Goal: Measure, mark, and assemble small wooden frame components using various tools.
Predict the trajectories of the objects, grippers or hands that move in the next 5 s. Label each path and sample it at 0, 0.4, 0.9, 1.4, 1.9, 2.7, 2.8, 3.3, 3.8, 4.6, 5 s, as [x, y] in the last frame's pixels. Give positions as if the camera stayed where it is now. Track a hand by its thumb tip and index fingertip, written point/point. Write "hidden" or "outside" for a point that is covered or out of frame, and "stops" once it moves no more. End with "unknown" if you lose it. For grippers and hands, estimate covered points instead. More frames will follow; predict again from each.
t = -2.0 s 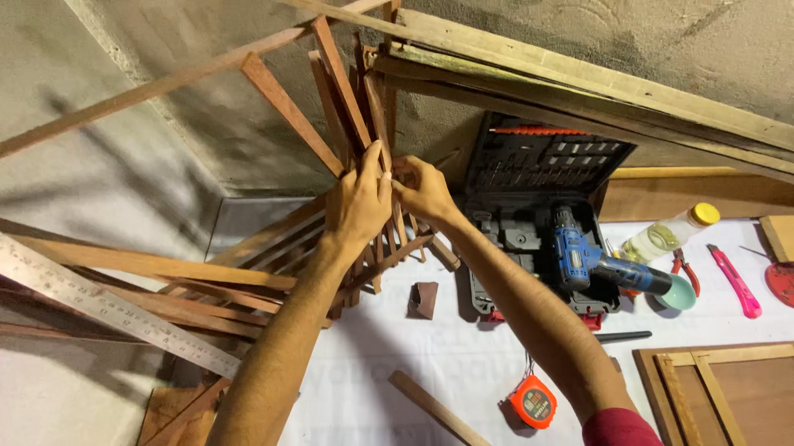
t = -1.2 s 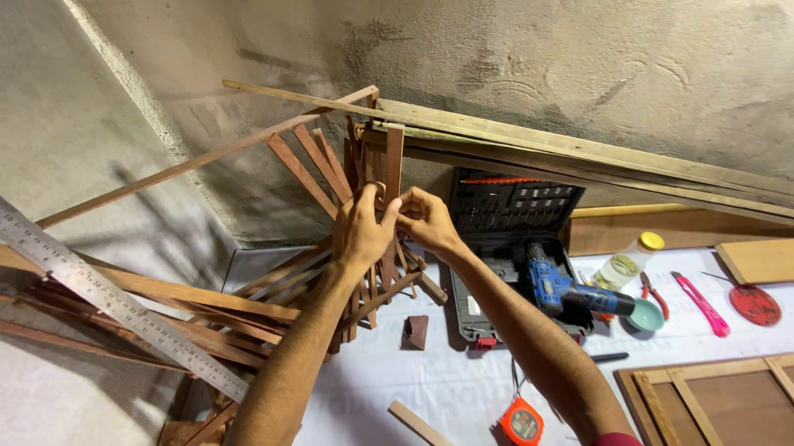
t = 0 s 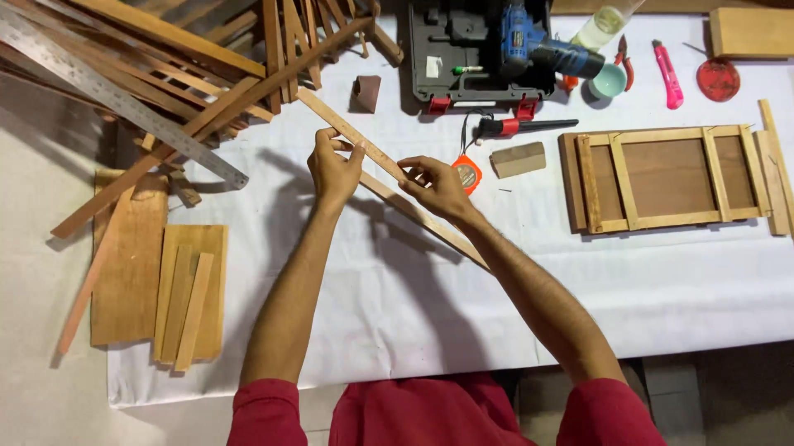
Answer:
light reddish wooden strip: [387, 164] [392, 174] [399, 178] [402, 188] [402, 188] [402, 188] [402, 188] [402, 188] [410, 187] [416, 208] [421, 209]
brown wooden strip: [422, 218] [394, 187] [403, 195] [416, 205] [421, 194] [478, 190] [452, 188] [333, 222] [339, 225] stops
orange tape measure: [464, 175] [464, 175] [464, 175] [464, 175] [464, 175] [464, 175] [464, 175] [464, 175] [464, 175] [464, 175] [472, 158]
left hand: [363, 144]/[339, 134] [362, 168]/[340, 142] [365, 173]/[344, 146] [356, 185]/[350, 158] [390, 161]/[359, 125] [508, 181]/[453, 105] [465, 174]/[422, 119] [326, 194]/[309, 177] [370, 190]/[354, 171] [422, 205]/[418, 178] [461, 182]/[462, 151]
right hand: [400, 184]/[399, 166] [403, 177]/[404, 172] [410, 187]/[408, 171] [420, 217]/[424, 205] [434, 198]/[431, 206] [494, 203]/[482, 211] [465, 202]/[455, 195] [332, 225]/[336, 215] [418, 198]/[427, 185] [428, 216]/[436, 195] [473, 184]/[482, 156]

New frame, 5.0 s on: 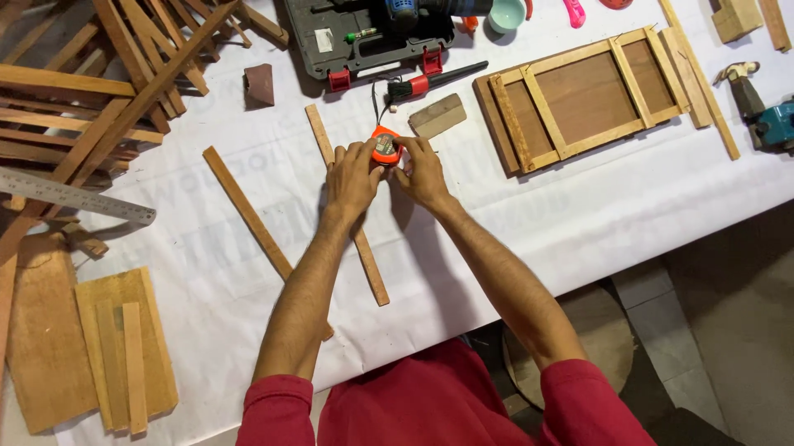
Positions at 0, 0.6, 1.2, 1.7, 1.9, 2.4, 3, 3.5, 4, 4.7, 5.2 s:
folded tan sandpaper: [437, 116] [437, 116] [439, 113] [416, 116] [366, 142] [347, 192] [340, 165] [348, 185] [362, 220] [339, 168] [331, 140]
left hand: [382, 172]/[373, 140] [434, 130]/[429, 111] [438, 122]/[438, 98] [413, 126]/[415, 125] [369, 160]/[370, 157] [337, 214]/[343, 193] [325, 173]/[328, 149] [334, 201]/[339, 177] [350, 238]/[354, 214] [322, 180]/[327, 155] [317, 149]/[318, 125]
right hand: [396, 171]/[396, 140] [456, 142]/[461, 124] [457, 114]/[450, 87] [440, 119]/[430, 111] [394, 152]/[379, 144] [364, 204]/[349, 182] [353, 162]/[337, 143] [362, 187]/[348, 171] [378, 234]/[363, 211] [352, 170]/[336, 149] [356, 146]/[327, 117]

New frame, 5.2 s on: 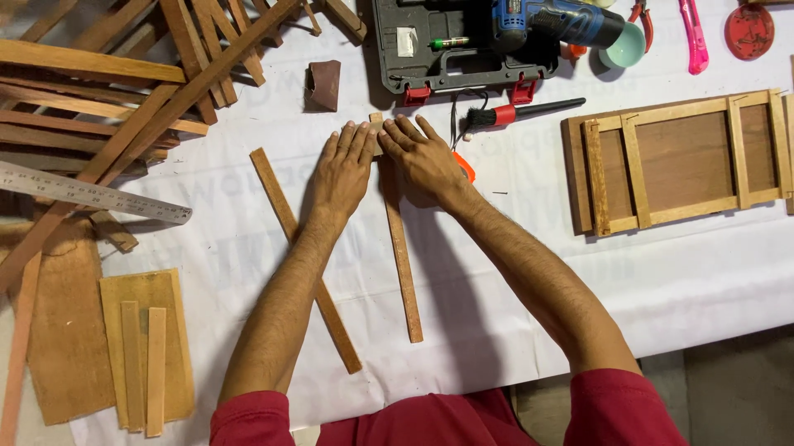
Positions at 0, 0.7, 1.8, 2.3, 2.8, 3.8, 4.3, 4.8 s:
folded tan sandpaper: [377, 140] [391, 214] [380, 149] [378, 142] [385, 201] [569, 207] [536, 156] [521, 163]
left hand: [363, 157]/[371, 130] [379, 234]/[386, 208] [368, 165]/[374, 139] [367, 162]/[373, 137] [372, 220]/[382, 194] [569, 202]/[565, 185] [520, 155]/[516, 128] [399, 183]/[392, 161]
right hand: [411, 168]/[385, 129] [411, 234]/[398, 211] [401, 163]/[386, 136] [396, 155]/[385, 134] [404, 219]/[394, 196] [613, 213]/[612, 200] [573, 145]/[579, 129] [447, 186]/[446, 176]

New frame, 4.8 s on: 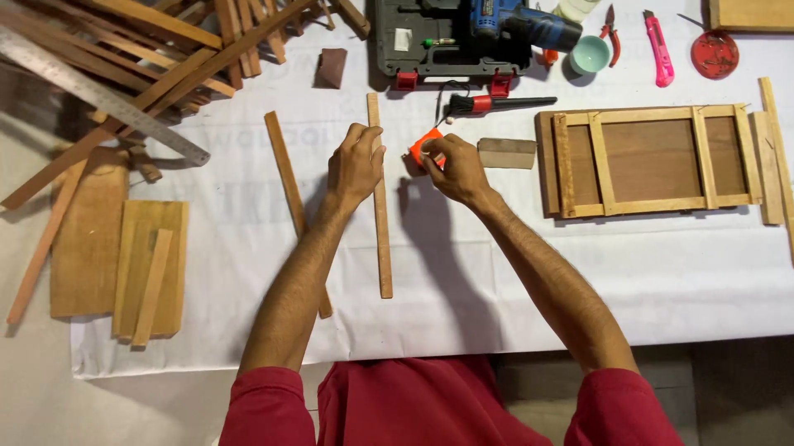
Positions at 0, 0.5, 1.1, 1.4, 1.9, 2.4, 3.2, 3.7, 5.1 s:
light reddish wooden strip: [380, 196] [380, 196] [398, 193] [406, 185] [420, 188] [406, 195] stops
brown wooden strip: [298, 214] [301, 227] [274, 198] stops
orange tape measure: [428, 150] [428, 150] [428, 150] [428, 150] [428, 150] [419, 152] [419, 159] [444, 179] [505, 190]
left hand: [384, 150]/[380, 131] [306, 203]/[273, 186] [354, 169]/[355, 146] [352, 168]/[376, 152] [354, 196]/[354, 185] [381, 183]/[374, 160] [402, 150]/[392, 147] [301, 183]/[296, 183] [319, 191]/[317, 190]
right hand: [425, 157]/[426, 149] [333, 193]/[335, 183] [387, 188]/[400, 178] [407, 192]/[401, 180] [401, 192]/[395, 183] [411, 186]/[416, 156] [402, 165]/[413, 138] [429, 182]/[430, 180] [491, 201]/[498, 188]

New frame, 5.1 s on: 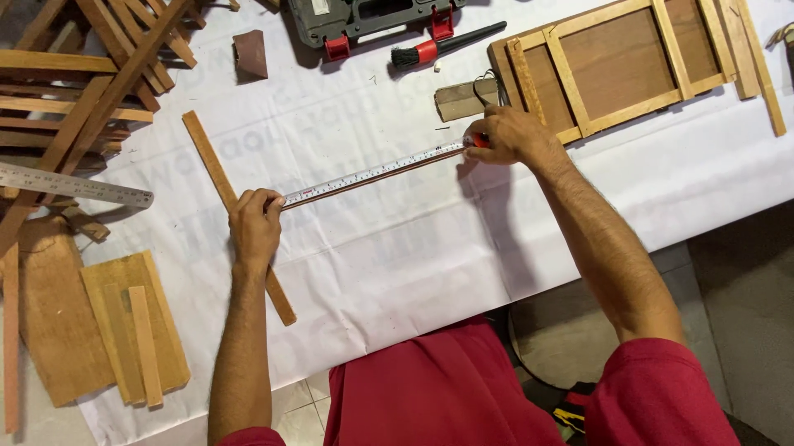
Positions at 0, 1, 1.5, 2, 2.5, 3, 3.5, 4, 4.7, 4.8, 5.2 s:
orange tape measure: [480, 140] [468, 143] [365, 130] [373, 127] stops
small white chalk piece: [376, 87] [376, 87] [400, 66] [421, 48] [438, 33] [425, 93] [373, 166] [374, 166] [355, 135] [349, 118] [326, 85]
left hand: [281, 198]/[278, 198] [264, 190]/[259, 192] [352, 128]/[348, 110] [386, 83]/[382, 68] [422, 86]/[416, 69] [382, 111]/[379, 98] [367, 180]/[357, 169] [367, 180]/[358, 171] [361, 142]/[353, 127] [353, 124]/[346, 110] [324, 93]/[321, 86]
right hand: [468, 157]/[472, 139] [450, 161]/[462, 132] [363, 142]/[355, 117] [429, 70]/[428, 58] [433, 54]/[434, 46] [422, 96]/[429, 90] [384, 163]/[381, 155] [383, 166]/[380, 158] [369, 134]/[364, 124] [358, 115]/[358, 107] [334, 89]/[333, 81]

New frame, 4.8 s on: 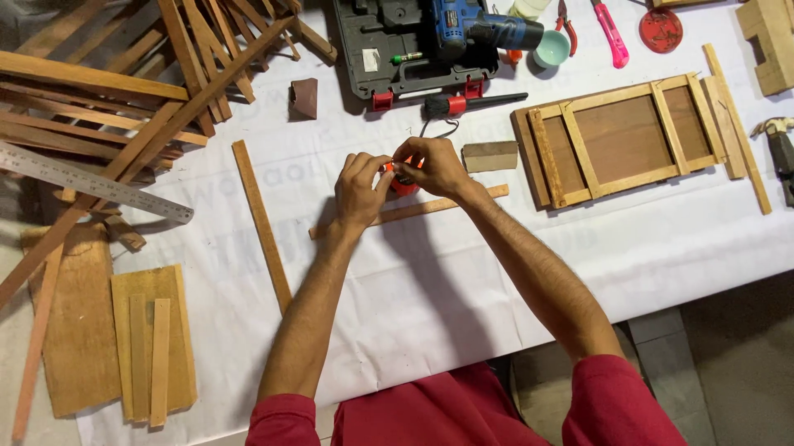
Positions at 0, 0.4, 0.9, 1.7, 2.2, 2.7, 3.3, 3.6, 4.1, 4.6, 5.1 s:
small white chalk piece: [391, 167] [368, 139] [380, 139] [380, 139] [380, 139] [380, 139] [380, 139] hidden hidden hidden hidden
left hand: [392, 173]/[388, 160] [366, 144]/[363, 138] [370, 149]/[365, 140] [541, 173]/[545, 156] [691, 118]/[695, 100] [700, 120]/[702, 99] [691, 135]/[691, 117] [702, 172]/[698, 138] [688, 182]/[686, 147] [693, 184]/[688, 147] [709, 186]/[704, 145]
right hand: [397, 165]/[398, 159] [374, 141]/[374, 135] [392, 144]/[390, 130] [578, 183]/[585, 169] [743, 132]/[756, 113] [778, 101]/[786, 83] [716, 139]/[715, 126] [706, 155]/[704, 142] [693, 154]/[689, 139] [692, 154]/[689, 140] [701, 156]/[696, 141]

